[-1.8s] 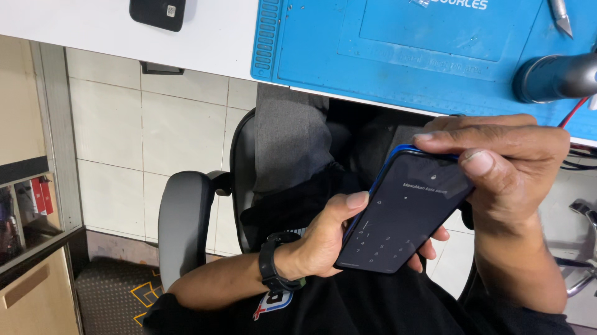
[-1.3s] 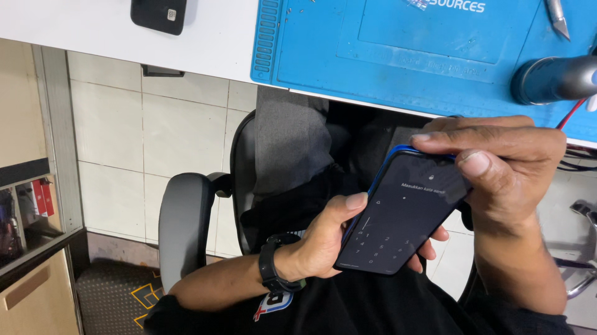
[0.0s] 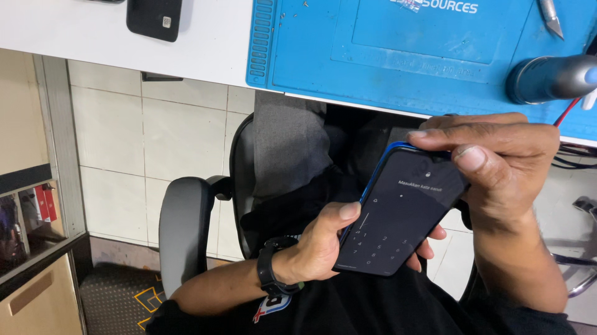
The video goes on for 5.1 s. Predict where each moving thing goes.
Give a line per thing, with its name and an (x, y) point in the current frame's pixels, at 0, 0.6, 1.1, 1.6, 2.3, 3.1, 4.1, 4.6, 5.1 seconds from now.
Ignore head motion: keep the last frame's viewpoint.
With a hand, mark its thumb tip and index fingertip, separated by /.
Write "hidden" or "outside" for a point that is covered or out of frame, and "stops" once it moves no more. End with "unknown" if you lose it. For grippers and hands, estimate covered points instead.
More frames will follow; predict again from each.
black smartphone display assembly: (399, 212) (319, 190) (315, 194) (315, 195) (324, 207) (259, 177) (290, 180) (335, 123) (351, 126)
blue phone housing frame: (369, 189) (356, 181) (357, 186) (357, 187) (346, 209) (297, 174) (319, 184) (368, 124) (382, 127)
left hand: (361, 209)/(435, 215) (332, 211)/(352, 219) (340, 222)/(337, 235) (339, 222)/(333, 236) (323, 226)/(334, 224) (287, 202)/(243, 149) (311, 193)/(286, 157) (377, 184)/(309, 100) (393, 181)/(330, 101)
right hand: (460, 157)/(428, 139) (362, 232)/(397, 164) (366, 250)/(382, 208) (362, 240)/(379, 206) (364, 278)/(369, 217) (325, 232)/(322, 215) (311, 138)/(317, 118) (359, 223)/(378, 177) (378, 221)/(388, 172)

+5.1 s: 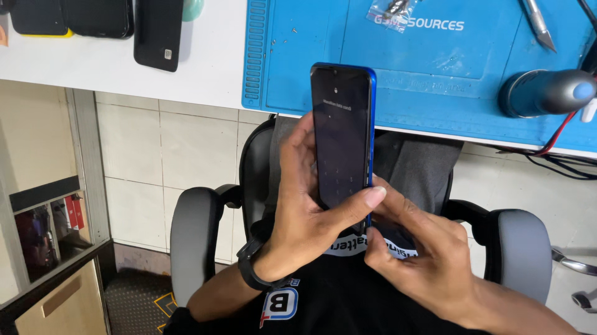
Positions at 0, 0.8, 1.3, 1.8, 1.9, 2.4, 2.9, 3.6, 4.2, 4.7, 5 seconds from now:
black smartphone display assembly: (341, 144) (349, 142) (364, 132) (360, 108) (362, 104) (364, 103) (384, 93) (379, 92) (375, 99) (265, 66) (258, 49)
blue phone housing frame: (371, 144) (380, 144) (413, 135) (417, 85) (422, 83) (433, 95) (411, 58) (405, 72) (381, 81) (372, 104) (371, 105)
left hand: (378, 200)/(319, 121) (370, 212)/(321, 109) (359, 201)/(317, 105) (340, 175)/(314, 80) (340, 171)/(318, 77) (328, 167)/(331, 63) (330, 92)/(380, 34) (336, 96)/(389, 43) (322, 152)/(354, 44) (263, 134)/(200, 28) (269, 122)/(198, 43)
right hand: (373, 235)/(380, 187) (387, 216)/(391, 186) (408, 158)/(422, 88) (404, 126)/(416, 71) (406, 118)/(419, 71) (434, 109)/(437, 89) (469, 120)/(460, 102) (393, 165)/(415, 73) (405, 159)/(415, 80) (458, 106)/(453, 93) (486, 150)/(481, 144)

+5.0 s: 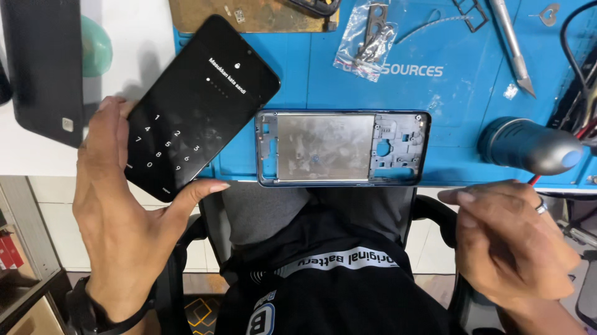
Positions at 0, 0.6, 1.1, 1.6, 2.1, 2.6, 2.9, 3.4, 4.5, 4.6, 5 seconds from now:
black smartphone display assembly: (198, 110) (190, 105) (179, 124) (171, 138) (357, 164) (349, 184) (352, 183) (407, 243) (356, 172) stops
blue phone housing frame: (342, 149) (364, 162) (335, 151) (344, 157) (347, 142) (344, 180) (352, 181) (401, 231) (353, 185) stops
left hand: (225, 187)/(109, 114) (313, 123)/(396, 90) (245, 166)/(201, 83) (171, 214)/(91, 126) (327, 192)/(333, 152) (326, 191)/(321, 162) (332, 178)/(328, 153) unknown
right hand: (470, 209)/(465, 200) (407, 141)/(410, 121) (403, 140)/(410, 129) (424, 166)/(436, 149) (429, 229)/(417, 177) (415, 213)/(404, 194) (418, 218)/(411, 192) (470, 215)/(447, 201) (423, 190)/(418, 160) (427, 188)/(420, 161) (413, 196)/(405, 165)

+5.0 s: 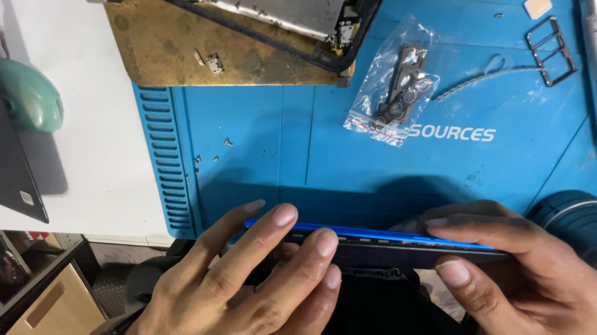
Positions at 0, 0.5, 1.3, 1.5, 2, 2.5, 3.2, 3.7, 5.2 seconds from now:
black smartphone display assembly: (373, 255) (390, 258) (376, 259) (376, 265) (380, 259) (383, 258) (372, 263) (368, 277) (147, 145)
blue phone housing frame: (368, 234) (380, 239) (369, 242) (372, 250) (381, 240) (380, 237) (368, 237) (360, 235) (368, 203)
black phone back cover: (15, 167) (15, 167) (15, 167) (15, 167) (15, 167) (15, 167) (15, 167) (15, 167) (0, 148)
left hand: (335, 287)/(342, 261) (318, 283)/(328, 246) (324, 289)/(338, 274) (333, 291)/(343, 252) (333, 285)/(350, 250) (328, 288)/(348, 250) (296, 289)/(338, 253) (302, 314)/outside (177, 238)/(62, 216)
right hand: (445, 270)/(438, 227) (448, 283)/(433, 234) (480, 264)/(456, 237) (455, 290)/(429, 241) (445, 275)/(431, 239) (467, 247)/(434, 230) (435, 239)/(422, 220) (422, 237)/(413, 214) (404, 270)/(485, 189)

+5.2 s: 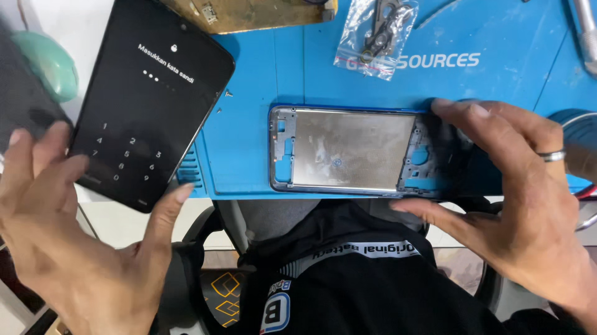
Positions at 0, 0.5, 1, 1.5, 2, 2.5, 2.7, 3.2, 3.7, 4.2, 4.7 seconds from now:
black smartphone display assembly: (149, 104) (140, 131) stops
blue phone housing frame: (364, 152) (383, 170) (387, 182) (379, 158) (369, 151) stops
tiny thin metal part: hidden hidden hidden hidden (403, 148) (449, 264) (456, 272) (464, 269) (472, 264) (467, 253) (459, 274)
left hand: (185, 193)/(78, 171) (334, 122)/(458, 90) (362, 107)/(427, 117) (359, 113)/(353, 141) (402, 122)/(388, 137) (429, 277)/(436, 253) (442, 290)/(446, 267) (451, 284)/(450, 265) (452, 285)/(450, 264) (453, 281)/(450, 277) (445, 311)/(444, 286)
right hand: (405, 217)/(471, 115) (401, 209)/(478, 111) (400, 206)/(472, 117) (391, 174)/(415, 134) (411, 145)/(413, 137) (460, 283)/(466, 265) (464, 285)/(472, 269) (472, 285)/(478, 270) (467, 278)/(497, 254) (468, 277)/(477, 257) (470, 301)/(471, 284)

